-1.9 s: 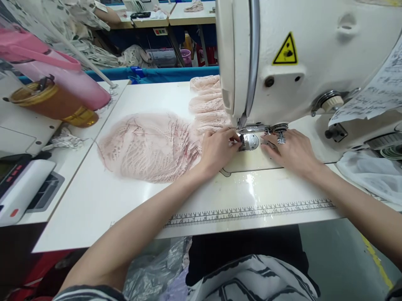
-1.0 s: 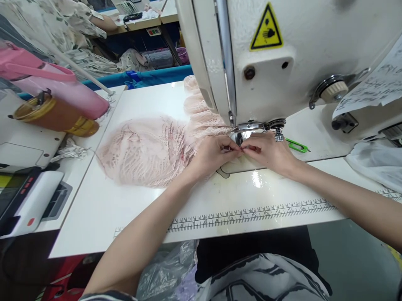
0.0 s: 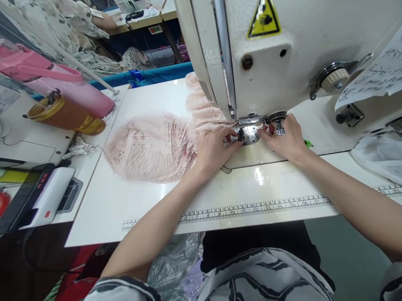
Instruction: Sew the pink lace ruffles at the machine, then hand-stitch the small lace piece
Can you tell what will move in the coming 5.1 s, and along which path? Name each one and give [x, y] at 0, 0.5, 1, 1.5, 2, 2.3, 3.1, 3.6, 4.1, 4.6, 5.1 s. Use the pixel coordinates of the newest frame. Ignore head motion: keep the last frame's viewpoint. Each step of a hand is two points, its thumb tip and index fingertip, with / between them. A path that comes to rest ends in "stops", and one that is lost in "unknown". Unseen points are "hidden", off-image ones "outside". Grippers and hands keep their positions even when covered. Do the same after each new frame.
small pink lace piece: hidden hidden hidden hidden hidden [215, 164] [187, 229] [178, 232] [171, 243] [185, 264] [220, 234]
green thread snips: [307, 144] [307, 144] [307, 144] [307, 144] [307, 144] [307, 144] [287, 144] [228, 182] [224, 179] [249, 182] [281, 204]
chain of pink lace ruffles: [204, 106] [204, 106] [204, 106] [204, 106] [204, 106] [204, 106] [204, 106] [204, 106] [204, 106] [204, 106] [206, 118]
left hand: [240, 142]/[237, 138] [237, 137]/[237, 137] [238, 136]/[238, 137] [237, 139]/[239, 140] [233, 141]/[242, 141] [219, 132]/[222, 131] [177, 229]/[187, 228] [177, 228]/[186, 224] [179, 234]/[191, 229] [196, 249]/[210, 251] [232, 174]/[233, 152]
right hand: [263, 128]/[262, 131] [254, 134]/[251, 135] [251, 136]/[248, 134] [249, 136]/[247, 133] [251, 138]/[254, 141] [251, 155]/[244, 147] [307, 152]/[289, 136] [256, 177]/[236, 168] [257, 174]/[233, 168] [257, 179]/[246, 168] [285, 196]/[262, 183]

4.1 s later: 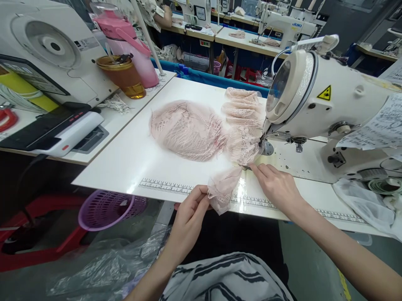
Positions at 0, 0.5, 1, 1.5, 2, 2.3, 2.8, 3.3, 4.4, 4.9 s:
small pink lace piece: [223, 188] [237, 199] [272, 175] stops
green thread snips: [249, 168] [268, 175] [285, 198] [286, 199] [291, 190] [303, 178] [314, 182] [317, 185] stops
chain of pink lace ruffles: [243, 125] [243, 125] [244, 123] [240, 109] [236, 113] stops
left hand: [212, 193]/[217, 196] [222, 209]/[231, 214] [253, 168]/[256, 153] [236, 134]/[238, 128] [267, 144]/[265, 149] [252, 135]/[249, 145] [236, 179]/[233, 192] [232, 209]/[231, 218] [208, 187]/[209, 195] [224, 205]/[223, 214]
right hand: [272, 173]/[253, 165] [271, 178]/[263, 167] [286, 197]/[271, 183] [288, 196]/[275, 184] [285, 189]/[280, 178] [294, 175]/[291, 167] [304, 175]/[300, 173] [304, 181]/[303, 176] [304, 179]/[303, 177] [305, 183]/[308, 174]

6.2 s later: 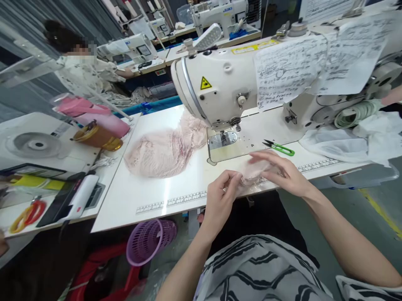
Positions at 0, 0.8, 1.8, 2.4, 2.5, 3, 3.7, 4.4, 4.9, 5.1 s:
small pink lace piece: [254, 175] [245, 197] [245, 203] [245, 205] [245, 205] [242, 207] [245, 215] [242, 218] [241, 223] [243, 220]
left hand: [239, 174]/[241, 183] [225, 190]/[227, 202] [221, 196]/[220, 212] [217, 198]/[220, 213] [218, 198]/[222, 213] [217, 200]/[224, 214] [239, 217]/[242, 218] [238, 211]/[245, 212] [239, 210]/[246, 218] [238, 210]/[246, 218]
right hand: [261, 171]/[249, 157] [262, 185]/[254, 171] [257, 192]/[250, 181] [262, 191]/[257, 182] [261, 191]/[256, 181] [260, 195]/[254, 182] [253, 201]/[248, 188] [252, 204]/[248, 207] [249, 214]/[242, 214] [252, 213]/[246, 215]

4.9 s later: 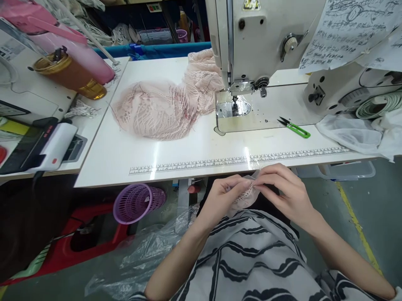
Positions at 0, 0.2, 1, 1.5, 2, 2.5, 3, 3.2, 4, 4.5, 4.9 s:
small pink lace piece: [246, 194] [248, 192] [252, 189] [252, 188] [258, 189] [258, 202] [255, 199] [255, 203] [254, 204] [253, 209] [254, 209]
left hand: [252, 180]/[257, 189] [252, 180]/[257, 189] [254, 179]/[256, 191] [254, 178]/[258, 188] [258, 185]/[259, 194] [261, 187]/[251, 197] [256, 191]/[246, 201] [256, 192]/[248, 201] [258, 194]/[248, 202] stops
right hand: [260, 186]/[255, 184] [264, 185]/[260, 185] [268, 179]/[270, 183] [264, 182]/[260, 176] [265, 179]/[262, 180] [270, 176]/[266, 179] [271, 174]/[266, 172] [256, 186]/[257, 186] [264, 188]/[267, 192] [266, 182]/[268, 185] [267, 184]/[268, 187]

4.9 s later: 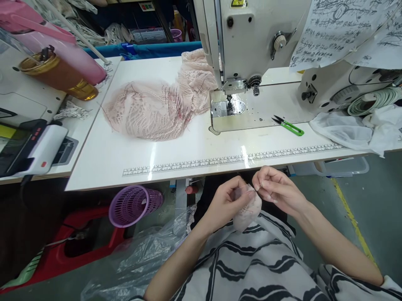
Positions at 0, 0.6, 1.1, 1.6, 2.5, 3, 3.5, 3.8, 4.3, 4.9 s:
small pink lace piece: [249, 207] [247, 206] [245, 203] [239, 208] [205, 241] [230, 215] [234, 200] stops
left hand: [255, 191]/[243, 199] [255, 193]/[243, 201] [253, 192]/[240, 200] [248, 193]/[234, 201] [215, 224]/[197, 233] [236, 202]/[239, 210] [225, 191]/[225, 204] [224, 191]/[223, 204] [222, 190]/[224, 203] [234, 191]/[234, 196]
right hand: [260, 182]/[263, 185] [261, 185]/[263, 190] [252, 182]/[248, 181] [252, 182]/[247, 183] [338, 199]/[364, 224] [269, 201]/[261, 186] [246, 191]/[249, 199] [249, 186]/[247, 192] [252, 183]/[246, 188] [255, 180]/[251, 175]

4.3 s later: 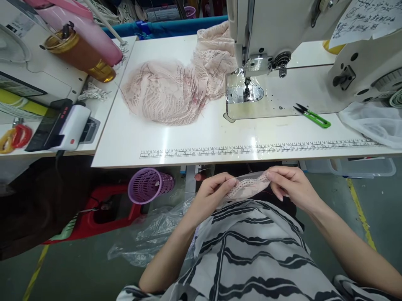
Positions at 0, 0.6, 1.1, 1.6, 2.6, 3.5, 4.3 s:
small pink lace piece: [247, 186] [247, 189] [252, 187] [255, 181] [250, 176] [261, 190] [265, 197]
left hand: [237, 179]/[237, 191] [248, 181]/[247, 186] [252, 178]/[253, 182] [255, 180]/[252, 170] [248, 179]/[238, 157] [260, 188]/[261, 189] [268, 188]/[267, 189]
right hand: [267, 174]/[260, 179] [271, 171]/[267, 165] [262, 192]/[258, 187] [266, 187]/[262, 180] [286, 178]/[285, 182] [278, 186]/[276, 194] [287, 184]/[282, 184]

